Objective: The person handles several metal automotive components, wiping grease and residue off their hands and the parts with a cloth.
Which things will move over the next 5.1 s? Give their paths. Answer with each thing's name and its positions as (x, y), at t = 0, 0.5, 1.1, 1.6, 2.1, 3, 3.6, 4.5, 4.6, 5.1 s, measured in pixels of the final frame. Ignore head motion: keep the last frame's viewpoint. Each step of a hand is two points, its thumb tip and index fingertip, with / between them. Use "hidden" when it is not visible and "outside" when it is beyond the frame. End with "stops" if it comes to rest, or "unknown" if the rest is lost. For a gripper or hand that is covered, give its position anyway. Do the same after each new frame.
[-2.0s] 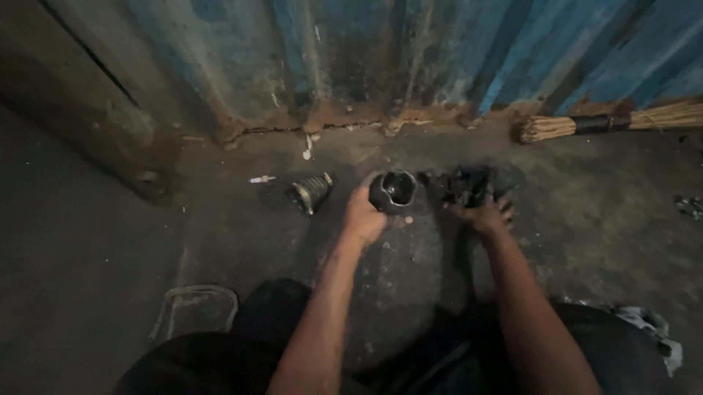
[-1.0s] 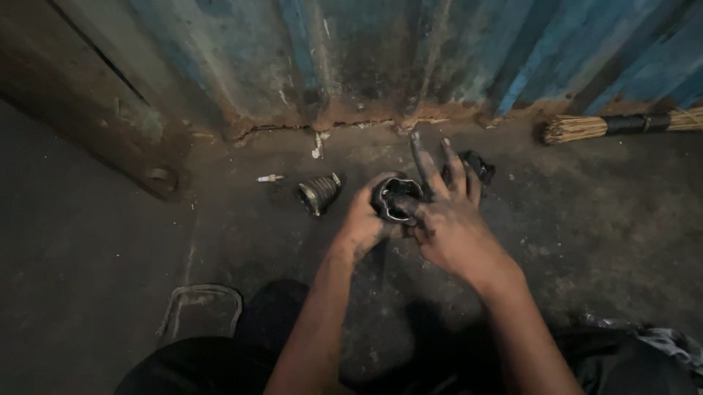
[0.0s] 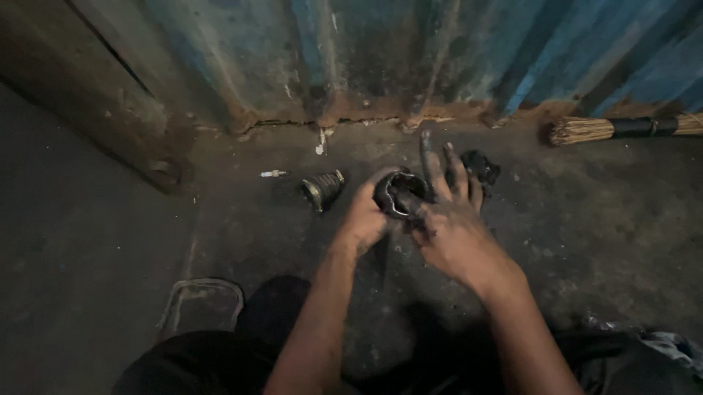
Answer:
metal CV joint housing with shaft: (401, 195) (393, 189) (408, 199) (406, 199) (406, 195) (390, 181) (412, 193) (413, 199) (413, 198) (409, 190)
left hand: (405, 207)/(405, 168) (408, 208)/(400, 183) (409, 234)/(402, 190) (409, 237)/(400, 187) (410, 223)/(408, 171) (405, 212)/(391, 173) (415, 219)/(407, 169) (410, 215)/(408, 172) (417, 222)/(409, 175) (410, 217)/(401, 169)
right hand: (420, 238)/(400, 200) (414, 233)/(397, 169) (434, 222)/(423, 215) (426, 232)/(405, 165) (428, 234)/(411, 201) (472, 208)/(493, 172) (480, 201)/(496, 194) (468, 206)/(502, 192) (464, 207)/(498, 188) (525, 176)/(532, 167)

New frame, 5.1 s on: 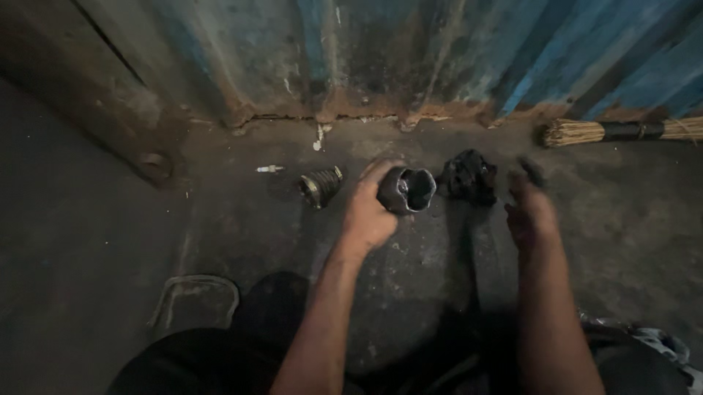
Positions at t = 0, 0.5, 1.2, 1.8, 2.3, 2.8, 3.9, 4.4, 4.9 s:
metal CV joint housing with shaft: (406, 190) (402, 196) (399, 204) (393, 198) (397, 199) (395, 204) (402, 235) (402, 237) (390, 237)
left hand: (407, 217)/(399, 169) (392, 209)/(398, 166) (381, 212)/(398, 173) (380, 208)/(394, 172) (382, 209)/(397, 169) (380, 215)/(390, 178) (380, 247)/(389, 204) (384, 253)/(391, 209) (375, 258)/(376, 218)
right hand: (515, 179)/(521, 170) (459, 216)/(451, 188) (425, 225)/(402, 195) (407, 234)/(408, 218) (406, 227)/(409, 210) (421, 229)/(420, 214) (453, 237)/(455, 223) (508, 204)/(512, 178) (452, 210)/(443, 196)

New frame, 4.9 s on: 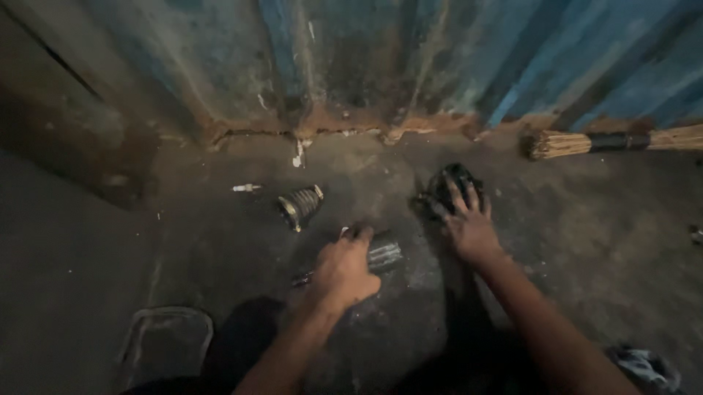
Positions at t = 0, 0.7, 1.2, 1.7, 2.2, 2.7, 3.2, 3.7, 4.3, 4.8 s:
metal CV joint housing with shaft: (379, 256) (382, 243) (385, 264) (374, 263) (374, 263) (374, 263) (374, 263) (374, 263) (380, 271) (381, 256)
crumpled black plastic bag: (451, 192) (457, 190) (461, 187) (459, 190) (460, 192) (460, 196) (458, 206) (455, 207) (473, 218) (467, 216)
left hand: (364, 276)/(367, 234) (370, 262)/(372, 225) (368, 285)/(383, 245) (376, 215)/(384, 209) (328, 180)/(376, 200) (338, 186)/(378, 200) (354, 190)/(359, 213) (331, 184)/(349, 223) (372, 288)/(385, 244) (362, 263)/(370, 234)
right hand: (446, 224)/(436, 209) (458, 216)/(467, 196) (463, 205)/(482, 187) (460, 214)/(476, 193) (469, 224)/(473, 204) (464, 222)/(468, 190) (460, 219)/(473, 181) (467, 224)/(471, 199) (486, 225)/(500, 210) (427, 300)/(425, 276)

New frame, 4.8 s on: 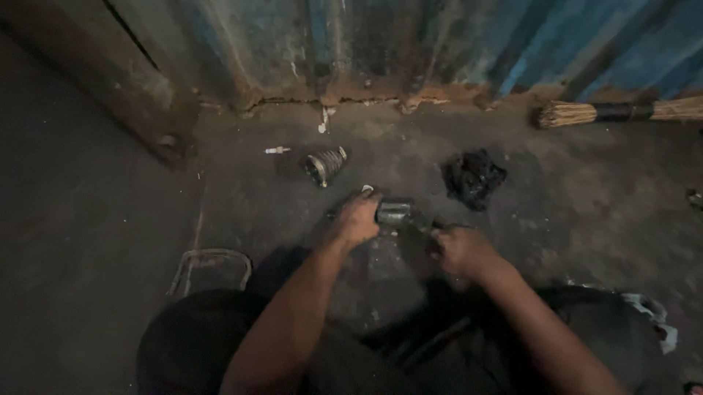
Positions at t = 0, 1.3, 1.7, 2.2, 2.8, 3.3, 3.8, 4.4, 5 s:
metal CV joint housing with shaft: (390, 213) (386, 207) (388, 207) (388, 205) (381, 194) (375, 196) (383, 196) (373, 197) (383, 200)
left hand: (371, 221)/(378, 194) (374, 223)/(370, 202) (374, 221)/(370, 205) (374, 214)/(369, 187) (382, 215)/(363, 210) (393, 210)/(375, 216) (384, 214)/(373, 214) (377, 226)/(368, 218) (387, 226)/(371, 215)
right hand: (432, 253)/(430, 232) (394, 231)/(387, 200) (392, 228)/(386, 204) (400, 220)/(392, 195) (399, 220)/(383, 201) (409, 211)/(393, 196) (432, 195)/(428, 175) (430, 189)/(417, 171) (431, 189)/(426, 178)

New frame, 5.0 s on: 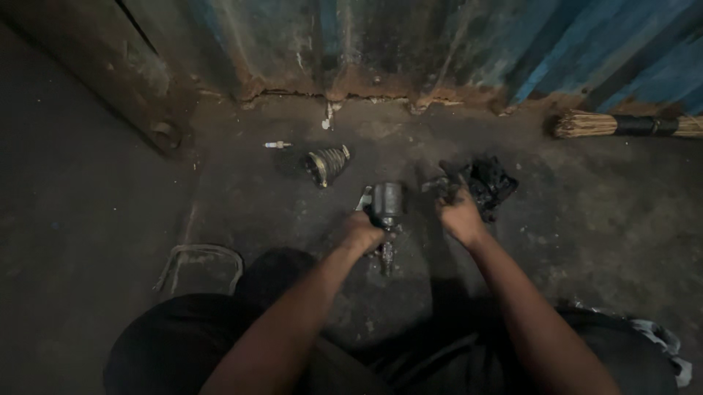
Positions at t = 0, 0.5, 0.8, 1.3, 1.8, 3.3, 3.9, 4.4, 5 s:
metal CV joint housing with shaft: (388, 207) (351, 210) (361, 205) (382, 198) (381, 200) (380, 201) (378, 200) (383, 209) (386, 216)
left hand: (390, 235)/(374, 222) (372, 237)/(337, 213) (370, 234)/(336, 202) (377, 235)/(359, 193) (364, 226)/(361, 209) (358, 214)/(356, 205) (354, 218)/(353, 208) (360, 220)/(360, 211) (359, 224)/(359, 210)
right hand: (439, 200)/(435, 188) (436, 204)/(432, 194) (427, 216)/(422, 202) (410, 221)/(393, 203) (417, 233)/(393, 215) (403, 242)/(384, 221) (420, 247)/(400, 223) (419, 220)/(423, 189) (487, 183)/(508, 162)

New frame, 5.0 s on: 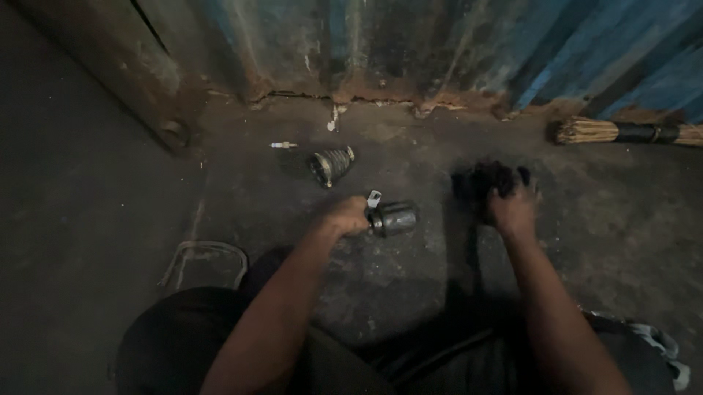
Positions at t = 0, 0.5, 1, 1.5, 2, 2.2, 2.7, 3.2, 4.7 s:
crumpled black plastic bag: (485, 187) (483, 186) (482, 186) (481, 189) (487, 187) (481, 194) (500, 200) stops
left hand: (364, 226)/(364, 212) (367, 224)/(362, 209) (370, 226)/(363, 210) (360, 212)/(359, 201) (359, 206)/(355, 193) (366, 194)/(357, 186) (366, 151)/(361, 154) (370, 160)/(356, 160) (416, 182)/(421, 166)
right hand: (492, 188)/(512, 167) (461, 206)/(488, 180) (476, 207)/(485, 191) (459, 215)/(500, 177) (470, 184)/(478, 165) (486, 186)/(489, 171) outside outside outside

